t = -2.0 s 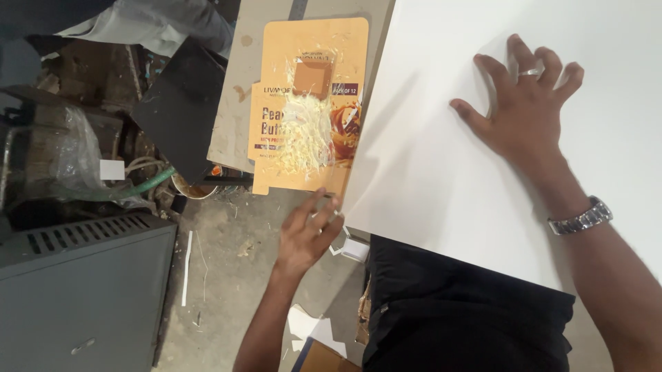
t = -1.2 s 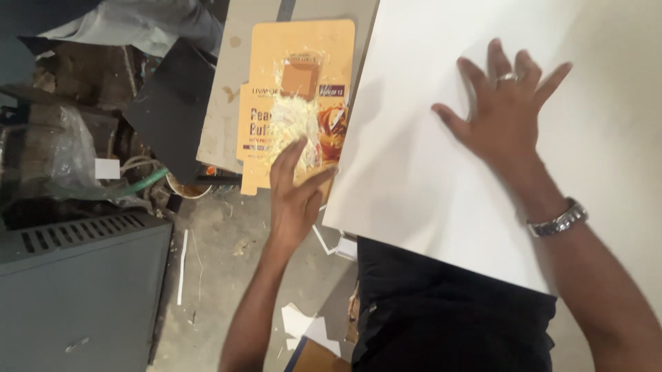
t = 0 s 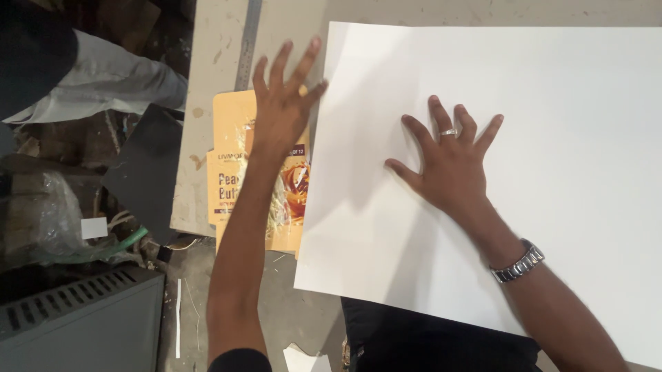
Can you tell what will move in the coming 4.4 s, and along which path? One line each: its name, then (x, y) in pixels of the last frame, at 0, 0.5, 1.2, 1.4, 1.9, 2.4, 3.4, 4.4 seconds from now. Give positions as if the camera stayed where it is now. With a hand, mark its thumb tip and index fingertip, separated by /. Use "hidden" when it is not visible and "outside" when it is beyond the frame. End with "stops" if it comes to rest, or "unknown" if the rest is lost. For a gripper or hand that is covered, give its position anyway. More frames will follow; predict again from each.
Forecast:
large white paper sheet: (496, 170) (496, 170) (496, 170) (503, 198) (519, 13) outside outside hidden
large white paper sheet: hidden hidden hidden hidden (510, 191) (510, 191) (510, 191) (488, 210)
left hand: (310, 92)/(325, 89) (406, 334)/(387, 257) (399, 341)/(392, 246) (393, 322)/(399, 238) (424, 289)/(382, 292) (434, 273)/(374, 224) (431, 264)/(378, 224) (339, 316)/(294, 267)
right hand: (388, 165)/(407, 120) (408, 162)/(417, 136) (427, 347)/(422, 272) (439, 331)/(429, 266) (466, 174)/(462, 124) outside outside (450, 95)/(478, 42)

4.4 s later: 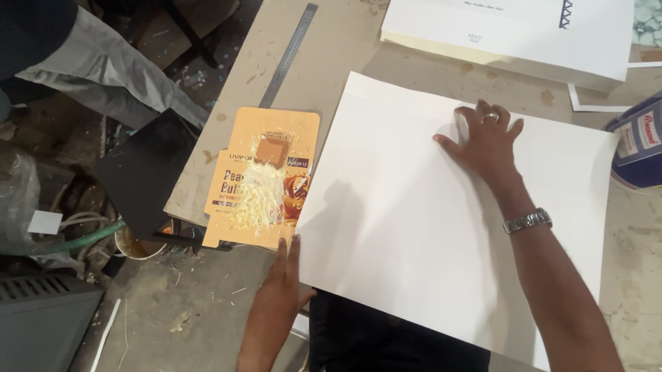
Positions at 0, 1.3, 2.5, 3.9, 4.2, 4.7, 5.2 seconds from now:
large white paper sheet: (455, 212) (474, 184) stops
left hand: (317, 295)/(293, 236) (292, 177)/(273, 158) (292, 225)/(290, 210) (359, 88)/(366, 74) (362, 87)/(369, 77) (357, 100)/(364, 94) (356, 101)/(364, 93)
right hand: (437, 142)/(460, 112) (451, 134)/(446, 119) (452, 132)/(449, 121) (427, 134)/(442, 115) stops

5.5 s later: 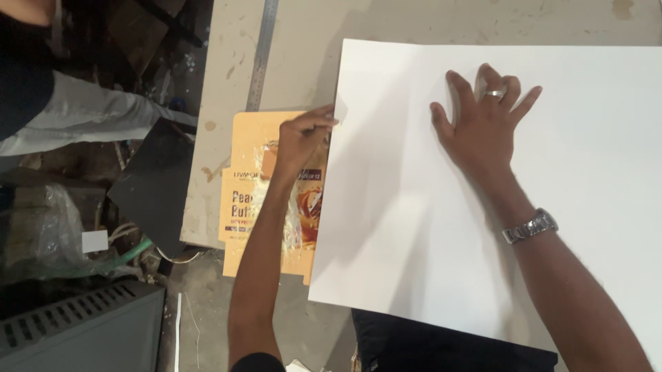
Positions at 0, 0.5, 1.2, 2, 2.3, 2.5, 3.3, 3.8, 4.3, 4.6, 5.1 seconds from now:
large white paper sheet: (517, 181) (517, 181) (517, 181) (517, 181) (517, 181) (517, 181) (517, 181) (517, 181) (517, 181) (517, 181) (524, 169)
left hand: (326, 127)/(335, 119) (314, 247)/(320, 242) (291, 283)/(312, 275) (289, 237)/(306, 212) (311, 86)/(334, 57) (322, 66)/(345, 41) (321, 114)/(335, 115) (308, 261)/(318, 252) (388, 329)/(375, 287) (401, 336)/(390, 262) (396, 286)/(422, 343)
right hand: (434, 110)/(453, 81) (442, 112)/(461, 76) (452, 115)/(469, 80) (446, 110)/(470, 64) (436, 111)/(455, 78) (434, 111)/(455, 81) (439, 111)/(460, 80) (440, 110)/(462, 79) (471, 111)/(469, 105) (432, 271)/(438, 233) (463, 262)/(450, 228)

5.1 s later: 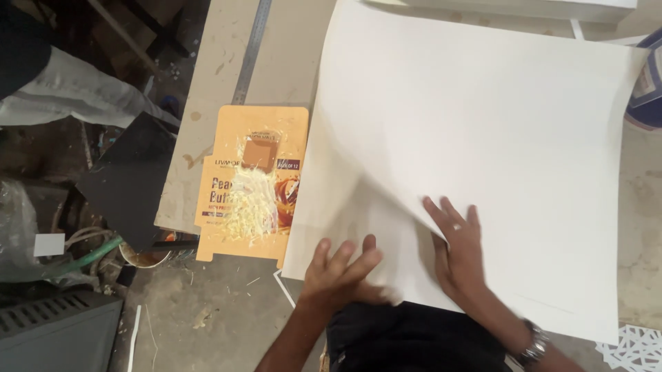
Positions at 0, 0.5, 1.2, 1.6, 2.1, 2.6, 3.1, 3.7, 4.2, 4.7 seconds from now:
large white paper sheet: (481, 145) (446, 48) outside outside outside outside stops
left hand: (374, 243)/(395, 274) (381, 227)/(328, 199) (381, 225)/(332, 198) (379, 222)/(334, 194) (380, 222)/(335, 194) (379, 224)/(336, 194) (379, 226)/(340, 195) (382, 226)/(344, 194) stops
right hand: (434, 236)/(422, 202) (418, 111)/(414, 81) (457, 13)/(451, 1) (461, 16)/(458, 2) (462, 19)/(462, 7) (461, 14)/(469, 6) (463, 13)/(474, 8) (465, 12)/(479, 4) (466, 11)/(471, 3) (467, 10)/(476, 5)

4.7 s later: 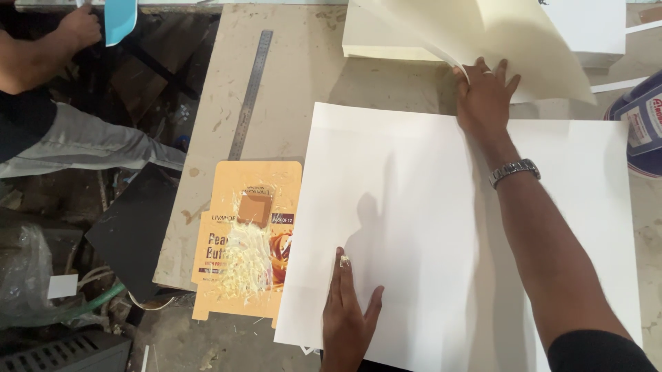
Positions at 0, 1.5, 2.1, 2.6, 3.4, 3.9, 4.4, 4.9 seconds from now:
large white paper sheet: (463, 234) (463, 234) (463, 234) (452, 238) (450, 236) (454, 221) stops
left hand: (378, 288)/(342, 259) (372, 286)/(334, 262) (368, 303)/(338, 269) (337, 360)/(299, 300) (326, 347)/(292, 290) (319, 349)/(292, 289) (331, 356)/(273, 286) (252, 195)/(253, 161)
right hand: (457, 73)/(467, 65) (402, 142)/(405, 130) (389, 178)/(401, 150) (522, 136)/(560, 114) (552, 123)/(576, 115) (442, 168)/(447, 148) (381, 207)/(390, 176) (381, 205)/(391, 173)

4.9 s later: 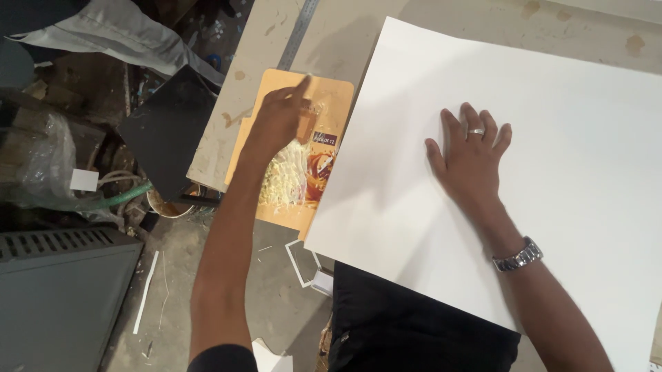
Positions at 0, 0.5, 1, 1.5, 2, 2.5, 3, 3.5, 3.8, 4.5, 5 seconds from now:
flat orange peanut butter carton with glue: (292, 151) (292, 151) (292, 151) (297, 144) (298, 148) (296, 147) (296, 143) (291, 126) (291, 128) (293, 129) (293, 133)
left hand: (294, 113)/(305, 74) (290, 169)/(283, 146) (300, 183)/(285, 160) (302, 189)/(289, 168) (311, 221)/(287, 173) (301, 239)/(291, 194) (301, 241)/(301, 210) (283, 206)/(265, 173) (295, 156)/(284, 129) (270, 151)/(264, 132) (275, 211)/(273, 202)

